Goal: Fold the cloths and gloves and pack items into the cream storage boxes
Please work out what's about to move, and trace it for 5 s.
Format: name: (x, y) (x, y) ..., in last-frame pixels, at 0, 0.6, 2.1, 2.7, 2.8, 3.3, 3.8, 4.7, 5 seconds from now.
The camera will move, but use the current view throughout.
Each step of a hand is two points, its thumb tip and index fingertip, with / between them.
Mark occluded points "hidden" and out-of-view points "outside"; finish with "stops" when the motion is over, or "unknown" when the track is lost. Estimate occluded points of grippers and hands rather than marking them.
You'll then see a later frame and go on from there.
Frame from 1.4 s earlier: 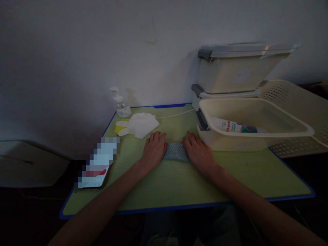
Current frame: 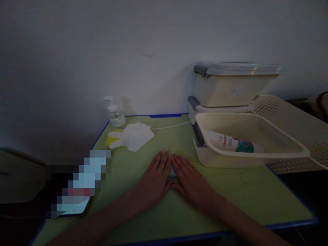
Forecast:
folded grey-green cloth: (172, 172) (171, 169) (254, 126) (225, 146) (223, 146) (225, 139) (220, 152) (225, 153) (225, 152)
left hand: (172, 179)/(171, 159) (163, 172)/(169, 158) (222, 120)/(225, 124) (208, 136)/(211, 143) (207, 137)/(211, 143) (213, 129)/(214, 135) (208, 145)/(212, 153) (207, 151)/(215, 152) (204, 151)/(213, 153)
right hand: (170, 184)/(170, 161) (178, 175)/(171, 160) (282, 134)/(270, 137) (245, 149)/(240, 154) (245, 150)/(240, 154) (243, 140)/(236, 143) (236, 156)/(239, 166) (241, 164)/(240, 170) (239, 163)/(240, 166)

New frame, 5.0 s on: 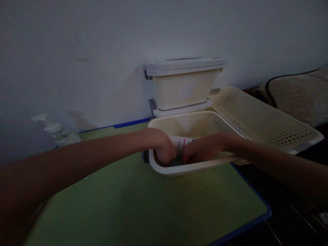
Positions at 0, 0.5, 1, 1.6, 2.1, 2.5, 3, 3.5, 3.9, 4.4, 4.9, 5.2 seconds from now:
white disposable glove: (86, 169) (86, 169) (86, 169) (86, 169) (74, 157) (107, 164) (116, 157) (120, 156) (123, 156) (127, 152) stops
yellow sponge: hidden hidden hidden (53, 168) (53, 168) (53, 168) (56, 162) (59, 157) (81, 156) (116, 171) (115, 174) (118, 175)
left hand: (160, 161)/(164, 165) (167, 165)/(171, 176) (121, 154)/(124, 154) (111, 169)/(116, 168) (89, 163)/(97, 158) (118, 168)/(117, 164) (68, 161)/(60, 151) (60, 163)/(52, 157) (88, 162)/(64, 151) (118, 184)/(108, 162) (107, 176)/(110, 160) (109, 175)/(110, 151)
right hand: (190, 172)/(188, 178) (188, 169)/(187, 175) (234, 162)/(222, 165) (161, 223)/(156, 231) (119, 188)/(115, 195) (112, 173)/(119, 153) (123, 160)/(127, 152) (122, 164)/(126, 143) (138, 169)/(121, 154) (115, 174)/(118, 159) (115, 177)/(117, 160) (117, 190)/(122, 166)

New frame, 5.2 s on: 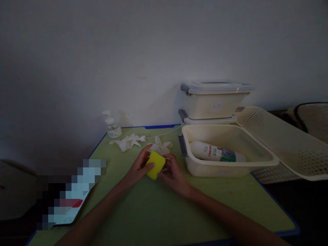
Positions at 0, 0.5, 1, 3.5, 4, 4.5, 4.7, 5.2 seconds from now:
yellow sponge: (155, 165) (160, 171) (159, 166) hidden (225, 146) stops
left hand: (155, 161)/(152, 145) (155, 173)/(162, 161) (158, 172)/(159, 158) unknown
right hand: (159, 173)/(163, 157) (167, 166)/(165, 163) (164, 173)/(163, 166) unknown

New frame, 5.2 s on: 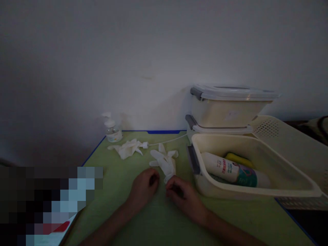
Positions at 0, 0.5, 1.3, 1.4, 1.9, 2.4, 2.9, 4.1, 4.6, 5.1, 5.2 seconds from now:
white disposable glove: (166, 161) (164, 163) (162, 179) (159, 181) (152, 171) (150, 180) (144, 177) (133, 193) (104, 190) (151, 222) (151, 222)
left hand: (154, 180)/(158, 181) (154, 179)/(158, 178) (159, 174)/(155, 162) (158, 176)/(154, 164) (139, 161)/(134, 155) (138, 167)/(137, 153) (165, 200)/(163, 204) (109, 171)/(112, 169) (73, 175)/(86, 168) (118, 222)/(129, 208) (124, 215)/(134, 202)
right hand: (170, 192)/(168, 192) (169, 173)/(167, 161) (164, 183)/(172, 174) (165, 184)/(172, 175) (174, 181)/(169, 174) (175, 188)/(162, 184) (174, 194)/(167, 195) (178, 179)/(179, 186) (177, 182)/(168, 179) (211, 224)/(197, 214) (211, 224)/(197, 215)

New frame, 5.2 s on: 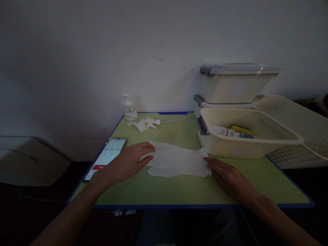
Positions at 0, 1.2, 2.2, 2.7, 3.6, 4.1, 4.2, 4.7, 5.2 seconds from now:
white disposable glove: (172, 159) (164, 157) stops
left hand: (152, 157)/(157, 153) (189, 171)/(186, 152) (154, 141)/(150, 142) (148, 139)/(144, 141) (172, 159)/(171, 146) (163, 157)/(162, 144) (161, 155)/(158, 142) (151, 146)/(148, 137) (133, 148)/(136, 141)
right hand: (214, 169)/(204, 166) (185, 161)/(187, 149) (184, 161)/(186, 148) (177, 160)/(179, 148) stops

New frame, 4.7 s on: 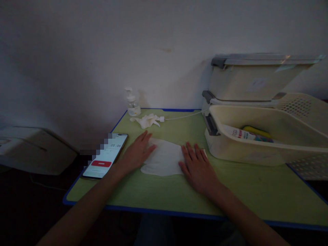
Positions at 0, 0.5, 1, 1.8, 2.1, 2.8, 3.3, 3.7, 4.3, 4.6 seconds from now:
white disposable glove: (147, 121) (147, 121) (147, 121) (150, 117) (144, 100) (178, 140) (171, 140) (178, 134) (183, 129) (184, 123)
left hand: (154, 144)/(151, 134) (135, 145)/(139, 137) (130, 143)/(137, 137) (144, 112)/(144, 112) (139, 81)/(137, 81) (186, 108)/(173, 110) (170, 127)/(165, 130) (164, 128)/(163, 127) (163, 133)/(159, 135) (158, 125)/(157, 128)
right hand: (181, 162)/(182, 147) (181, 161)/(182, 147) (180, 161)/(182, 146) (189, 155)/(183, 145) (191, 156)/(183, 151) (186, 130)/(182, 117) (202, 106)/(205, 98) (223, 100)/(231, 91) (230, 103)/(225, 92) (244, 104)/(234, 92)

